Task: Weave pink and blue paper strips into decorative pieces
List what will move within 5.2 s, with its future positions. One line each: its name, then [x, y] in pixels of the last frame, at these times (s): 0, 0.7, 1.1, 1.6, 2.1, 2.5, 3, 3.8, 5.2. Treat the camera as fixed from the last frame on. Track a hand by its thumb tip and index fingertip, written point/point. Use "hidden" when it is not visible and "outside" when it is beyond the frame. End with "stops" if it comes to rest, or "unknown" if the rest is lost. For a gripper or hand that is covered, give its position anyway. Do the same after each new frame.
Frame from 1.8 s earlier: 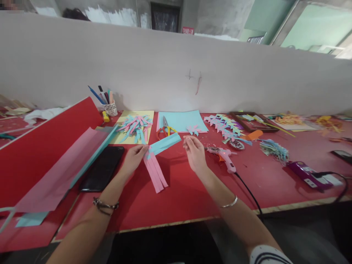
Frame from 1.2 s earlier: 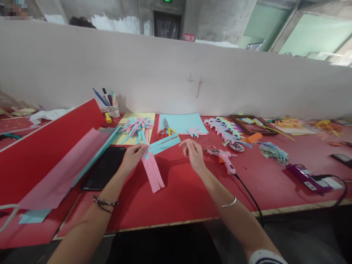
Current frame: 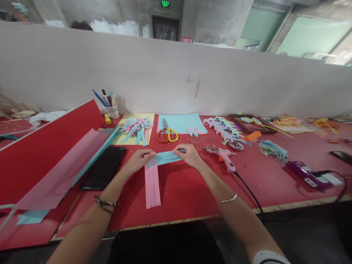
woven pink and blue paper strip piece: [153, 162] [149, 151] [139, 144] [138, 144] [141, 146] [143, 144] [147, 145] [147, 143] [150, 146]
red and yellow handled scissors: [167, 131] [167, 131] [165, 129] [165, 131] [177, 126] [206, 124] [183, 155] [181, 157] [181, 158]
left hand: [157, 154]/[153, 160] [152, 147]/[150, 148] [136, 138]/[138, 138] [134, 135]/[132, 144] [142, 137]/[141, 142] [142, 138]/[140, 142] [145, 140]/[143, 143] [147, 140]/[144, 146] [152, 145]/[150, 149]
right hand: [172, 150]/[173, 156] [179, 135]/[177, 139] [166, 130]/[167, 133] [164, 137]/[165, 137] [177, 133]/[177, 131] [193, 130]/[198, 138] [179, 167]/[185, 161] [179, 167]/[182, 158] [178, 167]/[186, 165]

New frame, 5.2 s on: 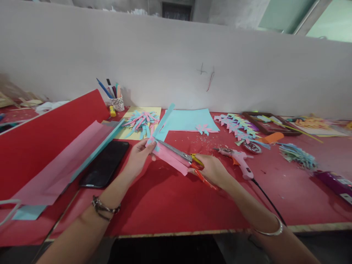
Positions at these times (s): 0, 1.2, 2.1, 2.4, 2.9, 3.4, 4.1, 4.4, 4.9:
woven pink and blue paper strip piece: [156, 144] [148, 137] [149, 138] [148, 136] [146, 138] [166, 157] [162, 153] [164, 157] [164, 158]
red and yellow handled scissors: [190, 159] [194, 154] [192, 155] [195, 153] [197, 151] [216, 146] [216, 148] [214, 148] [217, 147]
left hand: [158, 143]/[155, 147] [144, 139]/[143, 140] [148, 141]/[147, 141] [145, 140]/[145, 140] [152, 141]/[146, 145] [171, 162]/[168, 162] [168, 152]/[162, 156] [171, 156]/[164, 158] [170, 157]/[164, 163]
right hand: [186, 169]/[195, 167] [190, 164]/[198, 163] [188, 164]/[193, 156] [191, 161]/[195, 155] [191, 157]/[200, 158] [196, 153]/[202, 156] [197, 154]/[205, 154] stops

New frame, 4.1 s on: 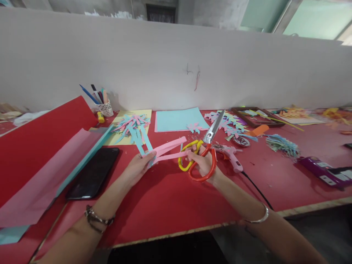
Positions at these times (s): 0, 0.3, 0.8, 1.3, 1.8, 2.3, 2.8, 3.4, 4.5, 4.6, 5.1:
woven pink and blue paper strip piece: [152, 155] [155, 159] [155, 160] [154, 158] [154, 157] [154, 158] [154, 157] [147, 150] [139, 144] stops
red and yellow handled scissors: [205, 144] [203, 145] [206, 144] [202, 145] [204, 143] [203, 143] [202, 144] [204, 144] [184, 155] [184, 155] [182, 159]
left hand: [158, 153]/[153, 158] [161, 157]/[155, 160] [161, 158]/[156, 165] [161, 156]/[156, 162] [160, 156]/[155, 165] [161, 157]/[156, 164] [159, 152]/[155, 161] [153, 149]/[148, 152] [139, 142]/[136, 146] stops
right hand: [186, 152]/[195, 152] [185, 155]/[193, 154] [187, 154]/[194, 152] [185, 159]/[191, 153] [187, 156]/[194, 151] [186, 154]/[193, 152] [184, 156]/[193, 154] [191, 149]/[194, 154] [178, 165]/[183, 155] [178, 165]/[183, 155] [177, 168]/[182, 156]

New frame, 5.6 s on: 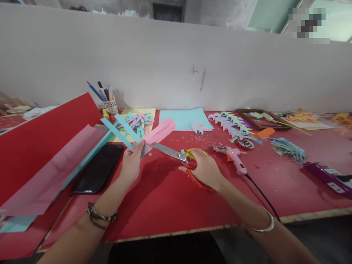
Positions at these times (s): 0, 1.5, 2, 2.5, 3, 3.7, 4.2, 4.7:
left hand: [146, 139]/[143, 146] [150, 141]/[144, 143] [145, 140]/[139, 143] [151, 144]/[146, 145] [150, 143]/[148, 147] [154, 144]/[149, 146] stops

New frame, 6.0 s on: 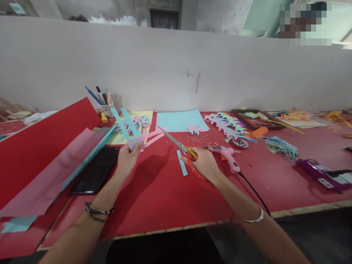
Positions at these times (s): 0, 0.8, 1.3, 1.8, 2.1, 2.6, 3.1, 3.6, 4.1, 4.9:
woven pink and blue paper strip piece: [136, 142] [108, 138] [130, 188] [129, 197] [125, 190] [142, 174] [160, 155] [155, 147] [150, 140] [142, 136]
red and yellow handled scissors: [187, 151] [188, 150] [194, 154] [194, 154] [194, 154] [194, 154] [194, 154] [194, 154] [193, 154] [194, 166]
long blue paper strip offcut: [182, 163] [182, 163] [178, 158] [151, 149] [137, 144] [137, 136] [137, 136] [137, 136] hidden hidden
left hand: [142, 143]/[139, 149] [114, 138]/[111, 140] [134, 191]/[121, 205] [128, 198]/[127, 209] [124, 188]/[106, 202] [139, 172]/[138, 184] [132, 160]/[137, 165] [154, 158]/[155, 162] [146, 146]/[145, 151] [137, 141]/[137, 146]
right hand: [181, 157]/[193, 161] [189, 155]/[193, 153] [179, 166]/[175, 158] [176, 158]/[170, 155] [145, 142]/[140, 142] [146, 179]/[149, 183] [167, 161]/[171, 172] [161, 154]/[161, 166] [202, 164]/[199, 159] [191, 176]/[197, 177]

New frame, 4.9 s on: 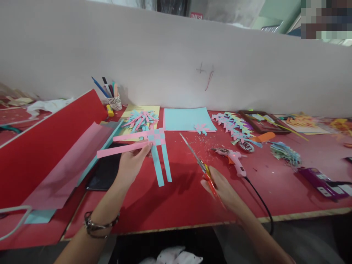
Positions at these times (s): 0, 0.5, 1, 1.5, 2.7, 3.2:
woven pink and blue paper strip piece: [156, 138] [154, 132] [151, 131] [155, 132] [155, 130] [154, 128]
red and yellow handled scissors: [205, 169] [200, 174] stops
left hand: [152, 144]/[150, 147] [149, 139]/[148, 142] [145, 138]/[145, 140] [148, 140]/[148, 142] [153, 138]/[152, 141] [150, 135]/[149, 141]
right hand: [201, 179]/[206, 180] [196, 184]/[207, 185] [197, 186]/[207, 186] [195, 185]/[206, 186] [196, 193]/[201, 185] [196, 193]/[204, 186]

